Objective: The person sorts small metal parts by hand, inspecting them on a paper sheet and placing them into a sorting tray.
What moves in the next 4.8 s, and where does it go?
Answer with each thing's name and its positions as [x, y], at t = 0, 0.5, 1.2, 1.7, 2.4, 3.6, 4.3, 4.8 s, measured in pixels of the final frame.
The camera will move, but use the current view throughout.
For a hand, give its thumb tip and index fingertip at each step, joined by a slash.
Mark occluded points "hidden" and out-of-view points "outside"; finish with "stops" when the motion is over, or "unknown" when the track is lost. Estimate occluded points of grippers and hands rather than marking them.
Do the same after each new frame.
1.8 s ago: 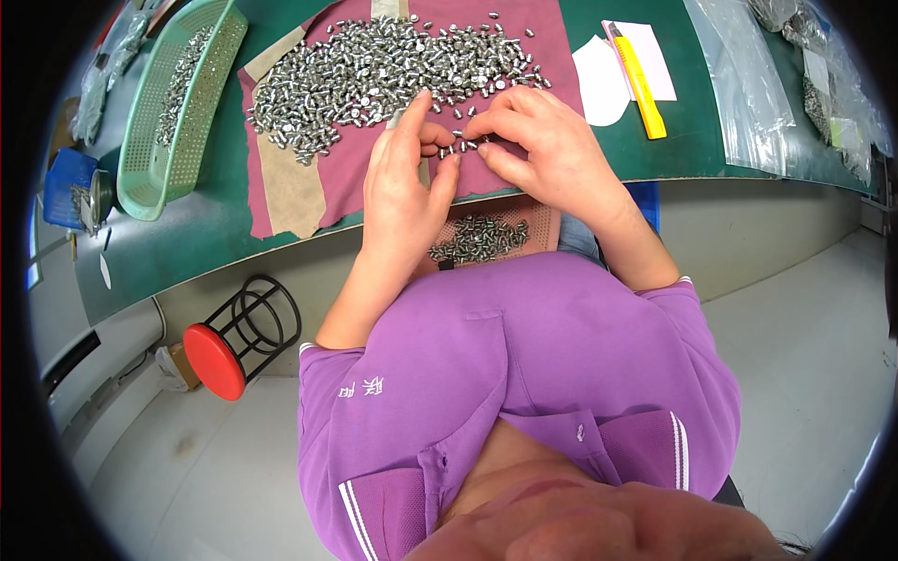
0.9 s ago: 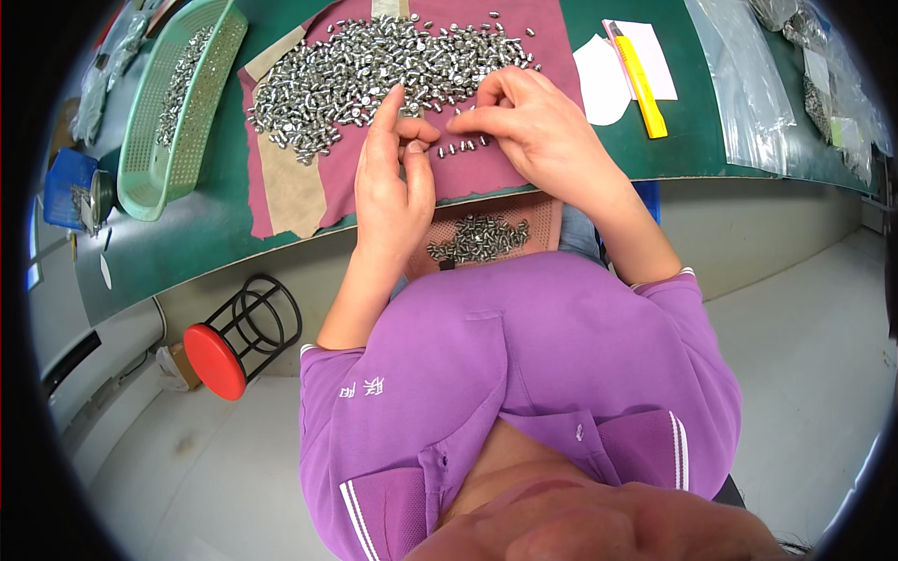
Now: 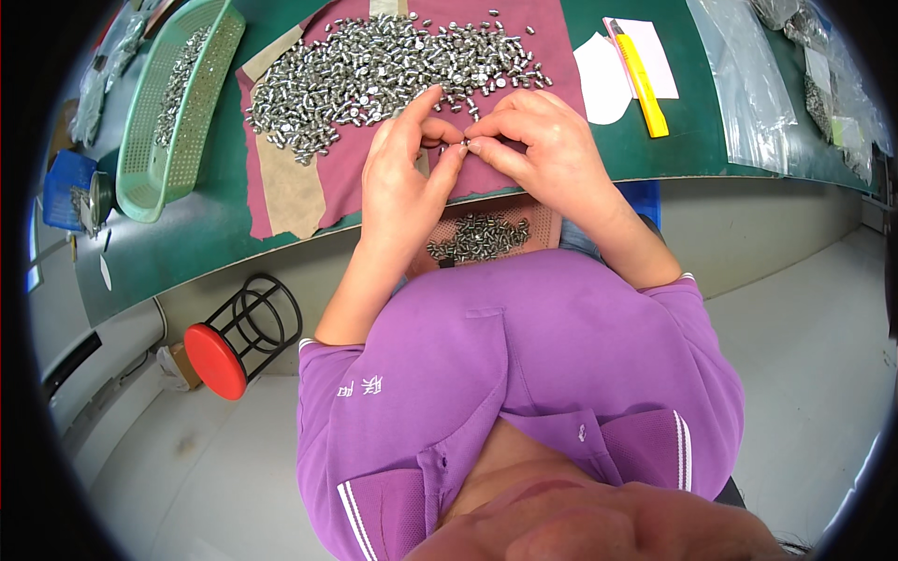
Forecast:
bunch of small silver metal parts: [464, 143] [463, 153] [462, 153] [461, 183] hidden hidden hidden hidden
bunch of small silver metal parts: hidden hidden hidden hidden [467, 129] [465, 146] stops
left hand: [452, 151]/[437, 86] [448, 163]/[438, 91] [437, 167]/[414, 91] [444, 187]/[432, 103] [450, 150]/[441, 73] [447, 161]/[437, 90] [434, 164]/[430, 95] [444, 163]/[429, 92]
right hand: [476, 149]/[481, 136] [475, 165]/[480, 144] [482, 158]/[481, 134] [474, 189]/[475, 171] [475, 144]/[467, 106] [483, 151]/[481, 134] [487, 150]/[489, 134] [491, 151]/[501, 133]

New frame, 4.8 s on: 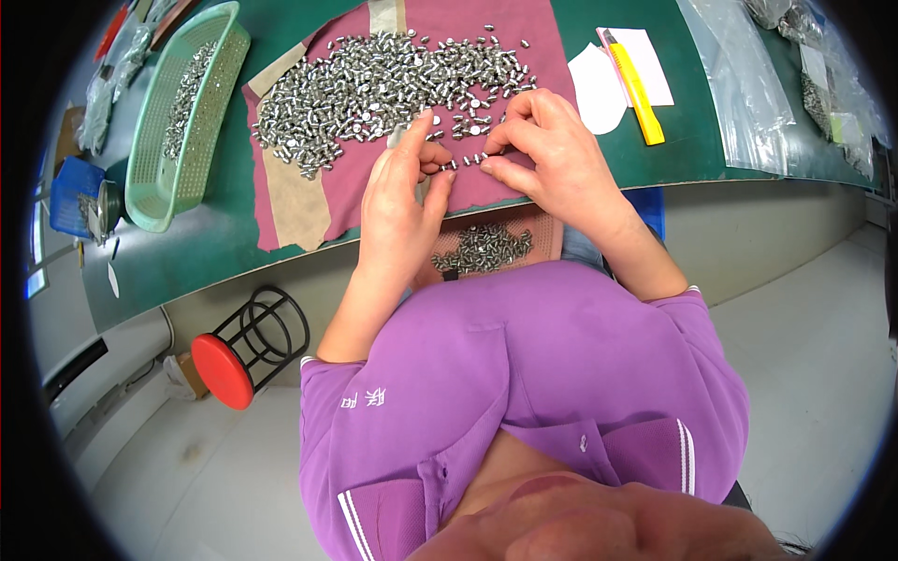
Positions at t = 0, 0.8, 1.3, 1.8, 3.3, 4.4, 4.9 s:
bunch of small silver metal parts: [470, 126] [470, 126] [470, 126] [470, 126] [464, 154] [465, 168] [466, 169]
left hand: [445, 176]/[429, 107] [443, 174]/[431, 114] [457, 176]/[445, 123] [450, 185]/[426, 109] [455, 168]/[439, 99] [454, 185]/[442, 117] [448, 185]/[442, 119]
right hand: [491, 163]/[501, 145] [495, 158]/[495, 141] [477, 174]/[481, 160] [480, 182]/[481, 154] [481, 166]/[482, 139] [487, 172]/[485, 152] [494, 166]/[496, 148]

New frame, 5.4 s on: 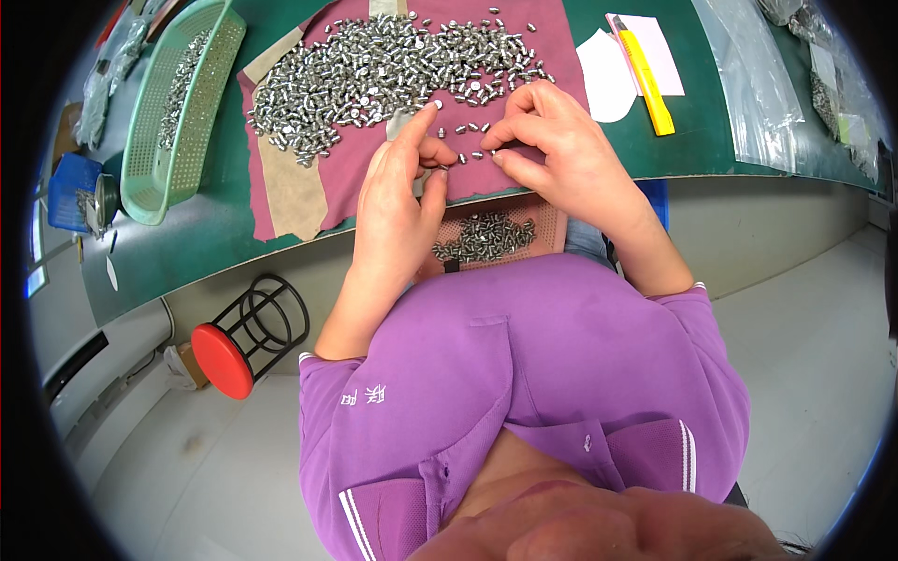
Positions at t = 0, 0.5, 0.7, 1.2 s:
right hand: [500, 157]/[501, 141] [493, 158]/[486, 139] [486, 162]/[485, 145] [479, 163]/[477, 145]

